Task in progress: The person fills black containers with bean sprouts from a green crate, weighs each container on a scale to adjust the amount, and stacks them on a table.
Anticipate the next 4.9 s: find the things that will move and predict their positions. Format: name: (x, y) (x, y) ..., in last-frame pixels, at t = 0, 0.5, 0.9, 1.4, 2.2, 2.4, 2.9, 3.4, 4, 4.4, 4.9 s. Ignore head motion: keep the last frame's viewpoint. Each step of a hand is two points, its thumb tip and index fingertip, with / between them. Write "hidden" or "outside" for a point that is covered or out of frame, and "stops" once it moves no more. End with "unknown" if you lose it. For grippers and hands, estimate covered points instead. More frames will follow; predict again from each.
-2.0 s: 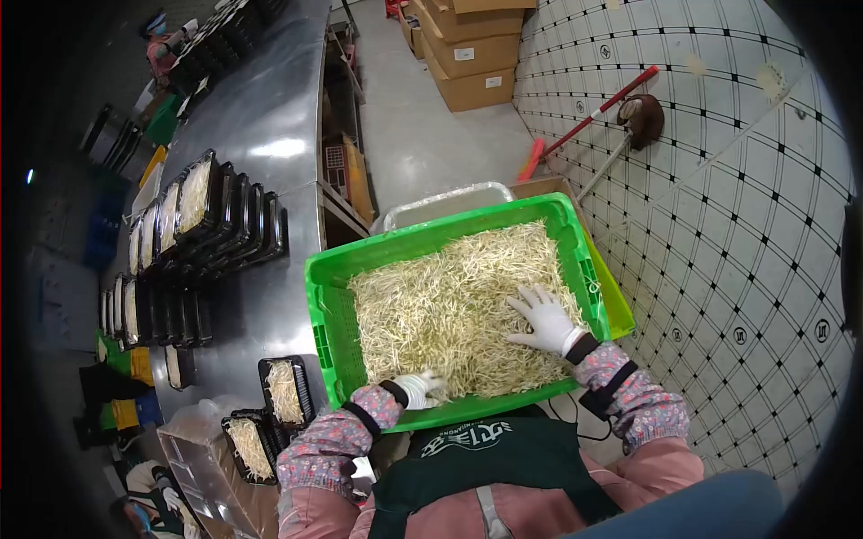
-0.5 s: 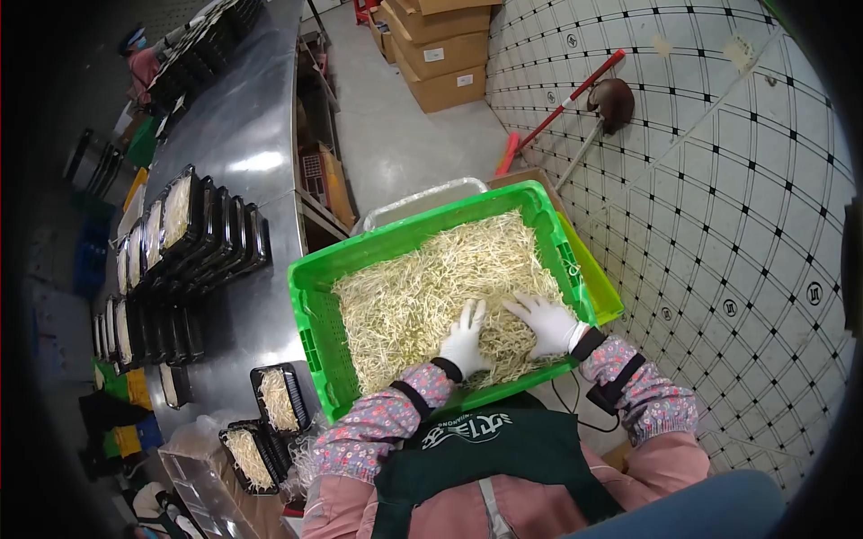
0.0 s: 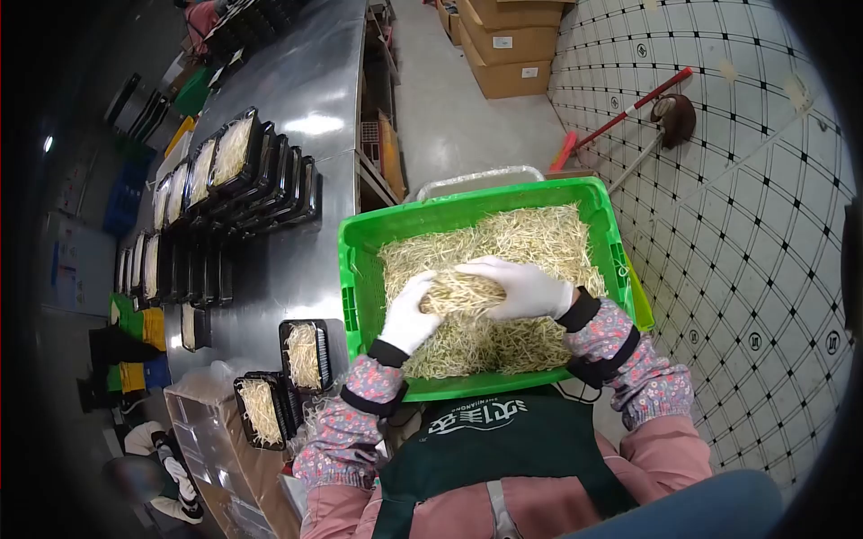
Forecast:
left hand: (443, 313)/(438, 280) (431, 333)/(419, 293) (542, 358)/(548, 295) (546, 357)/(532, 307) (510, 331)/(508, 296) (439, 324)/(429, 280) (420, 317)/(391, 275) (431, 380)/(441, 344) (422, 343)/(424, 320) (421, 349)/(417, 305) (428, 317)/(426, 296)
right hand: (492, 313)/(463, 270) (543, 295)/(528, 248) (583, 345)/(558, 281) (579, 338)/(551, 291) (549, 318)/(530, 279) (476, 308)/(448, 268) (441, 276)/(439, 255) (501, 361)/(479, 315) (493, 310)/(481, 289) (470, 325)/(453, 273) (497, 283)/(494, 278)

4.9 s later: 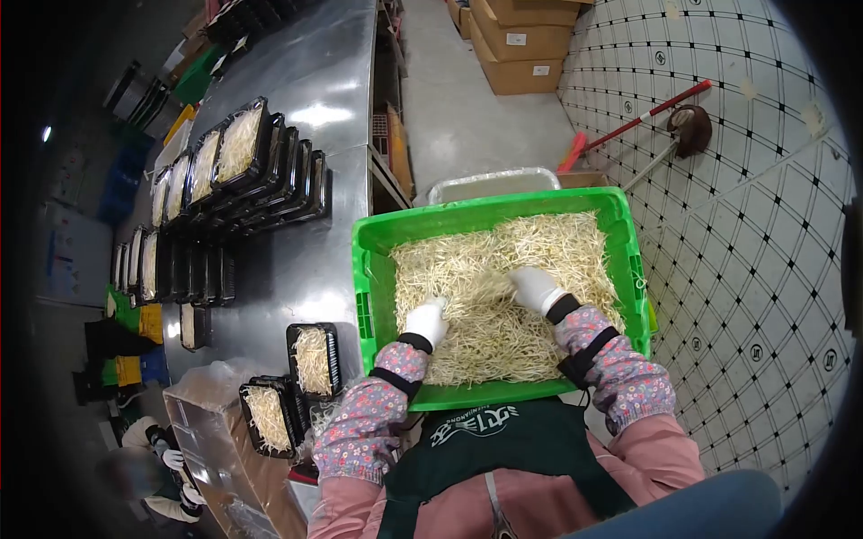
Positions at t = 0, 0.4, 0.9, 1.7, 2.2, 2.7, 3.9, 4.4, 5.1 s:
black container of bean sprouts: (268, 418) (268, 418) (268, 418) (264, 459) (320, 522) (312, 536) stops
handful of bean sprouts: hidden hidden hidden (443, 314) (463, 296) (272, 532) outside stops
left hand: (445, 323)/(443, 301) (446, 349)/(435, 317) (316, 412)/(294, 409) (282, 492)/(275, 491) outside/(331, 536) outside outside outside (321, 518)/(305, 517)
right hand: (516, 290)/(513, 284) (484, 293)/(481, 259) (454, 368)/(428, 334) (458, 328)/(445, 286) (477, 297)/(470, 275) (301, 517)/(275, 506) (328, 537)/outside (293, 524)/(275, 516) outside/(289, 517)

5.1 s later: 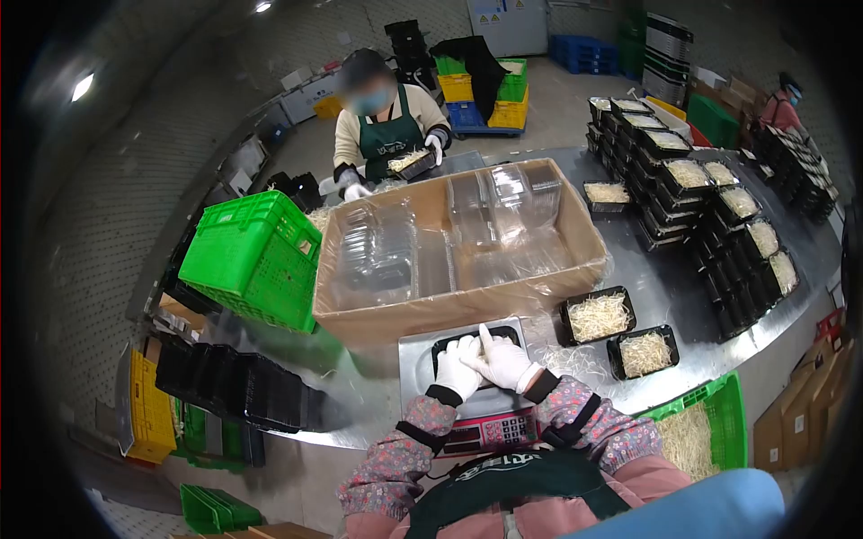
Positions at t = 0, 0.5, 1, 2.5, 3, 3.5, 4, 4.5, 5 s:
black container of bean sprouts: (477, 356) (477, 356) (477, 356) (477, 356) (477, 356) (475, 353) (469, 360) (474, 358) (615, 314)
clear plastic lid: hidden (497, 254) (496, 243) (430, 334) (430, 336) (473, 349) (469, 357) (474, 355) (613, 312)
handful of bean sprouts: (473, 358) (473, 358) (473, 358) (473, 358) (473, 358) (474, 354) (471, 360) (479, 359) (624, 312)
left hand: (486, 364)/(480, 342) (454, 380)/(439, 351) (414, 373)/(405, 353) (399, 351)/(403, 356) (381, 358)/(387, 363) (431, 354)/(429, 359) (427, 360)/(424, 355) (443, 391)/(440, 381) (544, 350)/(534, 323)
right hand: (465, 360)/(485, 326) (478, 242)/(480, 226) (519, 212)/(513, 206) (508, 332)/(514, 334) (503, 363)/(497, 361) (500, 317)/(499, 303) (486, 323)/(492, 330) (513, 365)/(524, 363) (648, 309)/(647, 301)

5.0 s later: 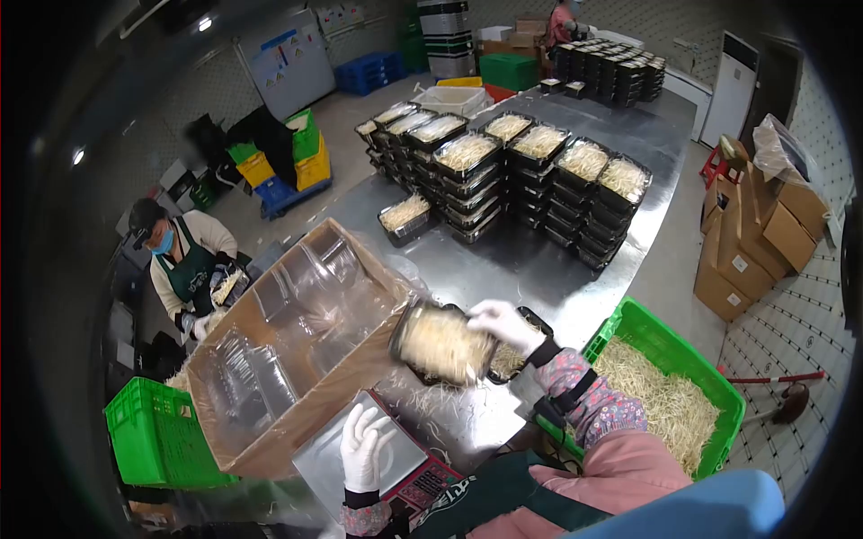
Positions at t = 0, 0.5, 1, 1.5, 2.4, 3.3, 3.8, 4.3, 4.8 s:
black container of bean sprouts: (442, 345) (503, 238) stops
black container of bean sprouts: (440, 344) (440, 344) (441, 342) (412, 385) (351, 455) stops
clear plastic lid: (442, 342) (503, 236) stops
handful of bean sprouts: (442, 345) (502, 236) hidden hidden hidden hidden hidden hidden hidden
handful of bean sprouts: hidden hidden hidden hidden (620, 382) (346, 438) (341, 455) (349, 454) (349, 454)
left hand: (374, 431)/(358, 407) (401, 423)/(390, 408) (418, 369)/(411, 367) (377, 417)/(375, 404) (321, 482)/(319, 482) (287, 485)/(285, 463) (339, 468)/(319, 454) (305, 483)/(284, 466) (354, 458)/(330, 441)
right hand: (469, 326)/(467, 316) (507, 248)/(517, 250) (723, 305)/(721, 287) (587, 444)/(609, 405) (613, 393)/(628, 378) (351, 455)/(332, 430) (350, 481)/(322, 447) (366, 444)/(342, 412) (364, 443)/(353, 437)

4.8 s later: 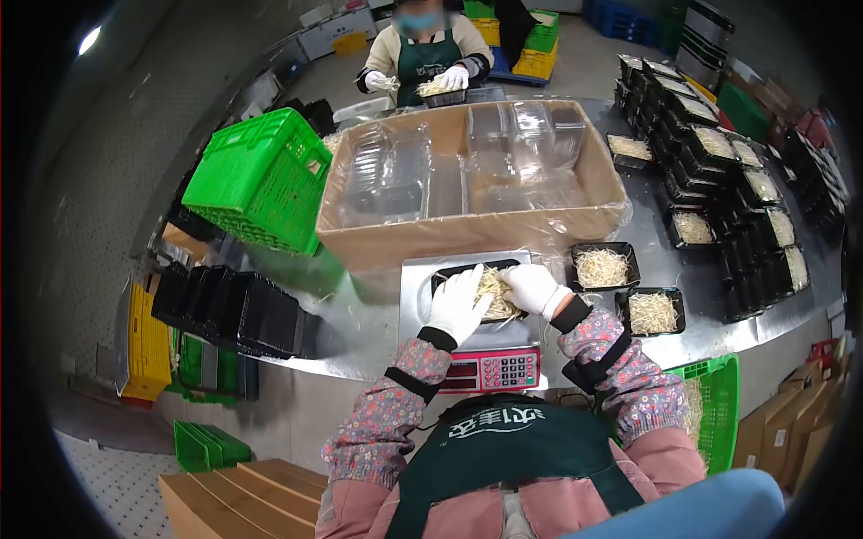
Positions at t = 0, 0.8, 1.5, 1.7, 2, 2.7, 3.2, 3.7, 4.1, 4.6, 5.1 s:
left hand: (488, 298)/(479, 268) (448, 288)/(436, 264) (447, 285)/(442, 262) (385, 284)/(381, 264) (386, 293)/(385, 276) (462, 299)/(461, 273) (480, 310)/(458, 266) (496, 305)/(491, 269) (475, 302)/(456, 259) (458, 298)/(452, 270) (485, 293)/(482, 270)
right hand: (507, 292)/(500, 280) (542, 290)/(550, 247) (595, 261)/(598, 257) (600, 289)/(604, 270) (530, 302)/(527, 272) (501, 291)/(496, 277) (493, 290)/(484, 271) (515, 357)/(505, 346) (555, 312)/(551, 306) (513, 265)/(509, 258) (482, 279)/(484, 260)

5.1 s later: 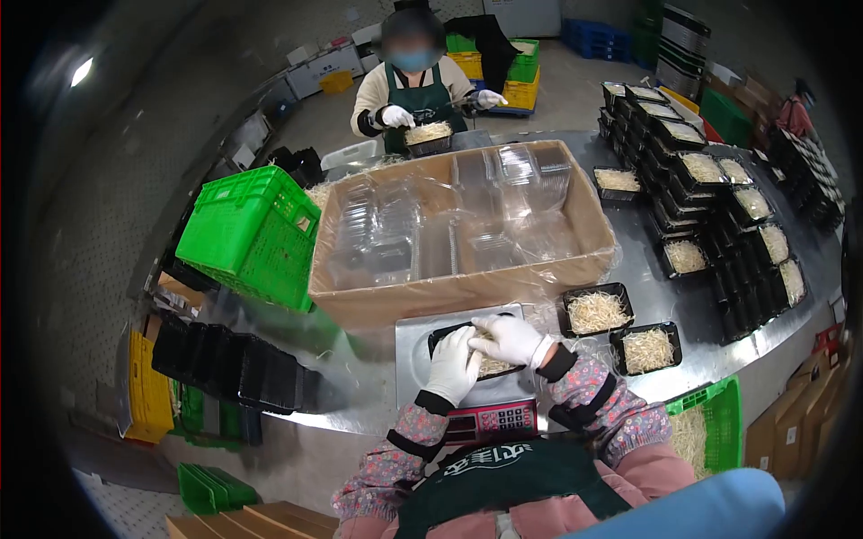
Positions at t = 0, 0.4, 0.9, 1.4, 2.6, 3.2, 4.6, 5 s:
black container of bean sprouts: (477, 348) (477, 348) (477, 348) (477, 348) (477, 348) (478, 350) (496, 367) (608, 348)
clear plastic lid: hidden (500, 242) (514, 233) (474, 343) (388, 345) (476, 347) (496, 366) (610, 346)
handful of bean sprouts: (477, 350) (477, 350) (477, 350) (477, 350) (477, 350) (478, 350) (496, 367) (608, 348)
left hand: (477, 354)/(474, 331) (395, 385)/(385, 363) (376, 377)/(371, 360) (436, 372)/(431, 352) (353, 386)/(349, 370) (440, 365)/(434, 340) (456, 387)/(442, 387) (465, 397)/(437, 362)
right hand: (473, 343)/(475, 322) (490, 245)/(490, 224) (536, 206)/(532, 198) (522, 345)/(521, 307) (574, 303)/(575, 293) (518, 338)/(525, 327) (544, 368)/(545, 351) (640, 348)/(639, 337)

